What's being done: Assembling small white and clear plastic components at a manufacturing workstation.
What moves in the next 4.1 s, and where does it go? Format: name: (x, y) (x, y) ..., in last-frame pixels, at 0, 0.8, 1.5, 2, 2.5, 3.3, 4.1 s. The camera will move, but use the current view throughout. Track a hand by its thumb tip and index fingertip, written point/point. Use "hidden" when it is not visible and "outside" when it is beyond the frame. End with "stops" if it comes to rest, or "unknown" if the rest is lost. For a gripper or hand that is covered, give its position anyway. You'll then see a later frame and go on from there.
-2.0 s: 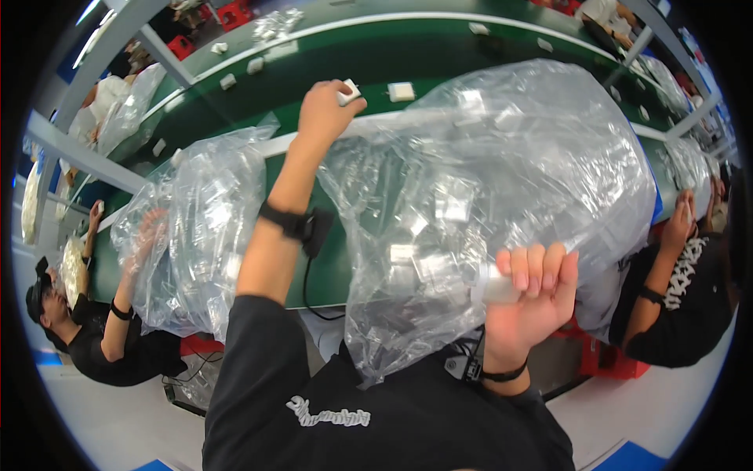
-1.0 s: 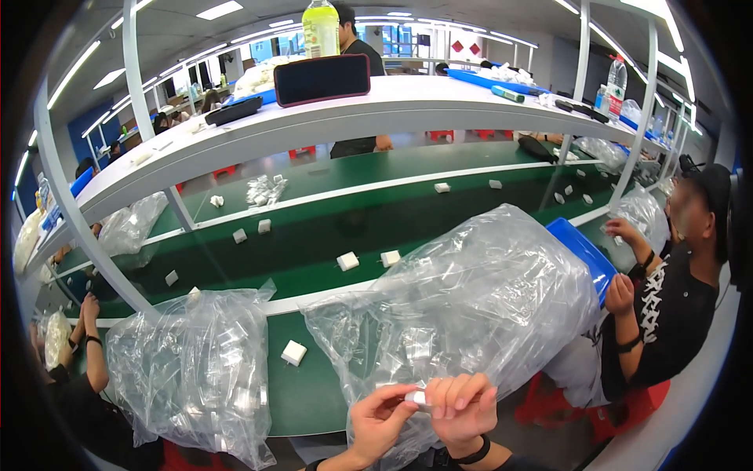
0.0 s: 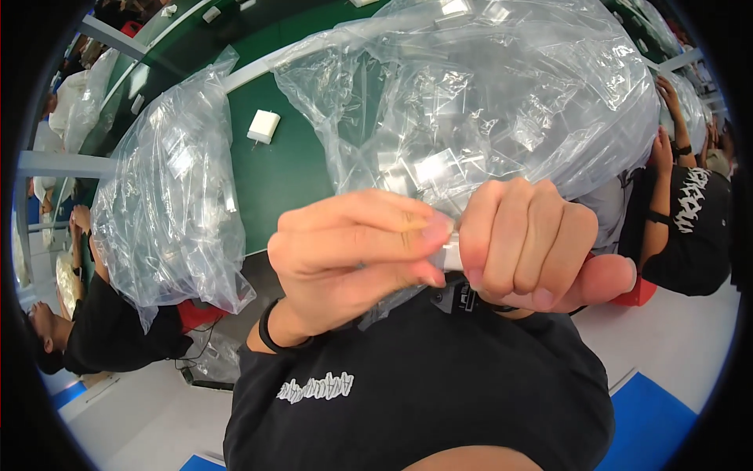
white charger in clear sleeve: (453, 252) (446, 197) (453, 181) (444, 188) (451, 183) (457, 178) (449, 196)
left hand: (433, 267)/(434, 231) (411, 200)/(392, 171) (427, 187)/(418, 169) (413, 209)/(387, 128) (403, 196)/(408, 171) (432, 220)/(383, 157) (427, 222)/(411, 189)
right hand: (640, 271)/(546, 303) (570, 122)/(540, 185) (584, 139)/(542, 192) (553, 109)/(535, 159) (561, 102)/(503, 85) (599, 120)/(550, 123) (613, 153)/(550, 180)

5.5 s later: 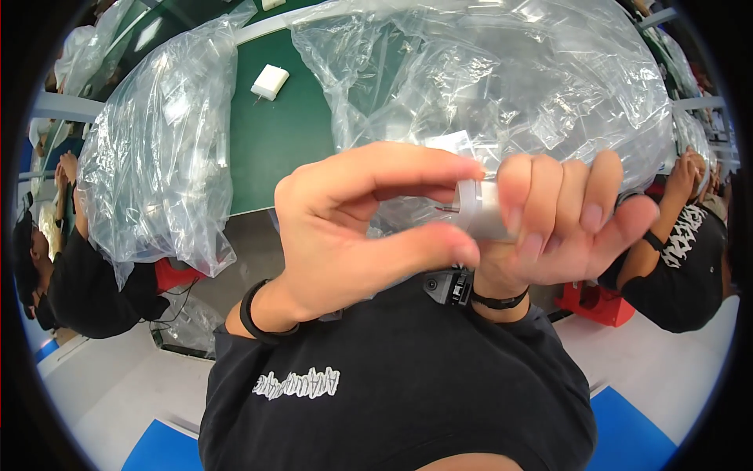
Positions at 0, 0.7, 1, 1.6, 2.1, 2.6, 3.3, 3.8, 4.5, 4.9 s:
white charger in clear sleeve: (482, 210) (488, 264) (482, 229) (495, 197) (492, 195) (492, 171) outside outside stops
white plug charger: hidden hidden hidden outside outside outside outside outside (527, 167) (563, 182)
left hand: (466, 250)/(466, 187) (458, 267)/(463, 225) (453, 271)/(467, 194) (454, 194)/(446, 161) (478, 212)/(465, 163) (474, 215)/(463, 124) outside outside (410, 44)/(399, 32) (416, 76)/(413, 57)
right hand: (656, 208)/(598, 230) (636, 176)/(594, 228) (665, 251)/(607, 258) (651, 184)/(631, 183) (656, 214)/(625, 190) (498, 234)/(540, 183) (512, 147)/(518, 132) (497, 154)/(502, 147) (531, 170)/(536, 142) (510, 192)/(516, 160)

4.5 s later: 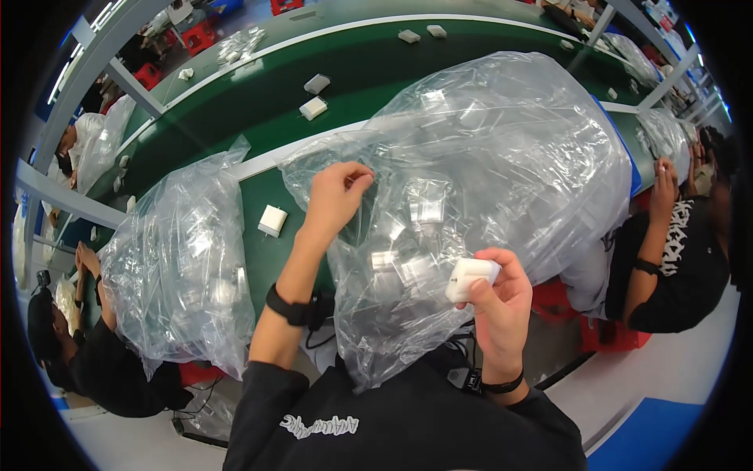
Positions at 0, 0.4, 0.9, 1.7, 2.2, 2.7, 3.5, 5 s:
white plug charger: (473, 279) (486, 297) (435, 287) (431, 278) (426, 282) (423, 281) (404, 304) (403, 307)
clear plastic sleeve: hidden hidden (311, 273) (364, 280) (361, 284) (365, 289) (363, 303) (369, 310)
left hand: (376, 182)/(367, 169) (388, 205)/(383, 188) (294, 279)/(303, 266) (352, 288)/(361, 247) (359, 303)/(342, 250) (371, 304)/(344, 259) (362, 316)/(344, 277) (362, 341)/(339, 314)
right hand: (475, 283)/(480, 254) (462, 302)/(467, 273) (422, 298)/(421, 269) (426, 294)/(429, 258) (419, 297)/(426, 261) (407, 297)/(428, 268) (396, 306)/(404, 288) (400, 349)/(416, 292)

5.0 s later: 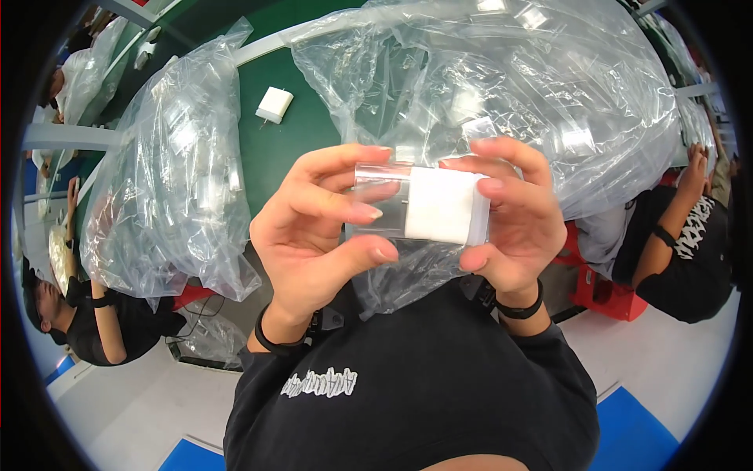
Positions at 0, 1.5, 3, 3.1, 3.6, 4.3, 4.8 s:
white plug charger: (447, 206) (477, 218) (480, 230) (480, 237) (477, 250) (481, 211) (467, 198)
clear plastic sleeve: (412, 204) (486, 223) (487, 232) (488, 237) (480, 253) (490, 215) (475, 202)
left hand: (397, 249)/(368, 206) (464, 229)/(467, 170) (461, 250)/(460, 206) (462, 255)/(465, 217) (460, 267)/(465, 233) (451, 221)/(445, 194) (443, 208)/(435, 183)
right hand: (450, 264)/(485, 184) (636, 266)/(567, 271) (641, 221)/(584, 261) (645, 228)/(587, 269) (635, 220)/(575, 269) (632, 193)/(578, 229) (606, 172)/(548, 198)

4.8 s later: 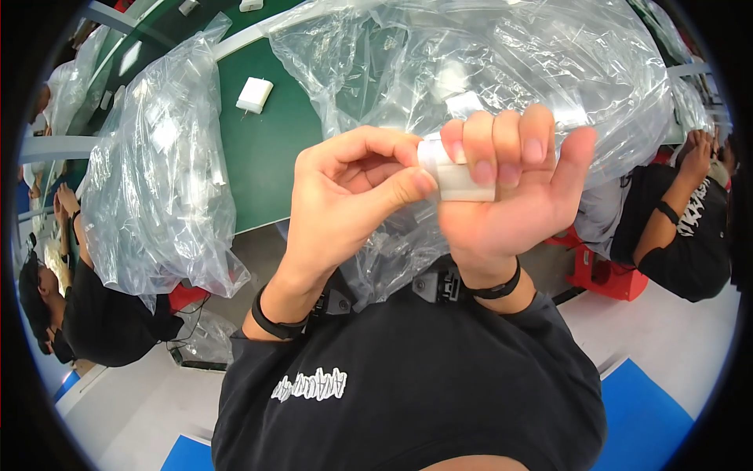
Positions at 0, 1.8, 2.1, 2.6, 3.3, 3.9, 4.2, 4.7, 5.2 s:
white plug charger: (454, 170) (497, 174) (482, 183) (469, 177) (274, 1) outside outside stops
clear plastic sleeve: (464, 173) (505, 178) (491, 187) (474, 177) (274, 1) outside outside stops
white plug charger: (251, 5) (251, 5) (251, 5) (251, 5) (251, 5) outside (429, 112) (501, 142) (495, 153)
left hand: (430, 182)/(420, 157) (463, 224)/(443, 143) (448, 216)/(426, 136) (432, 219)/(419, 139) outside outside (427, 102)/(414, 65) (370, 56)/(356, 43) (416, 142)/(398, 82)
right hand: (601, 138)/(542, 165) (626, 162)/(583, 158) (623, 175)/(569, 147) (464, 238)/(510, 198) (497, 145)/(513, 119) (481, 137)/(501, 107) (427, 132)/(473, 75) (490, 159)/(510, 120) (486, 169)/(505, 118)

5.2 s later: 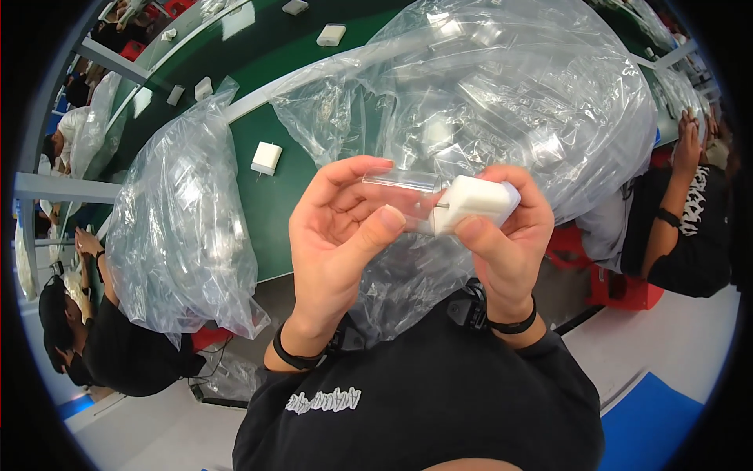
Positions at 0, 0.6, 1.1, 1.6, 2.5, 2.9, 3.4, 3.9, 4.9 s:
white plug charger: (476, 205) (454, 222) (448, 220) (450, 221) (442, 198) (465, 193) (469, 193) (460, 181) (491, 199)
clear plastic sleeve: (400, 198) (401, 213) (408, 217) (414, 226) (453, 200) (478, 196) (481, 194) (465, 183) (496, 201)
left hand: (397, 214)/(381, 161) (398, 227)/(374, 175) (397, 223)/(376, 178) (410, 278)/(381, 236) (400, 234)/(354, 164) outside/(397, 469) outside/(355, 469) outside (90, 390)/(88, 380)
right hand: (459, 227)/(474, 179) (441, 230)/(458, 201) (444, 213)/(442, 191) (461, 290)/(486, 187) (477, 208)/(488, 173) (512, 199)/(511, 171) (519, 193)/(512, 166) (499, 182)/(501, 154) (520, 213)/(526, 186)

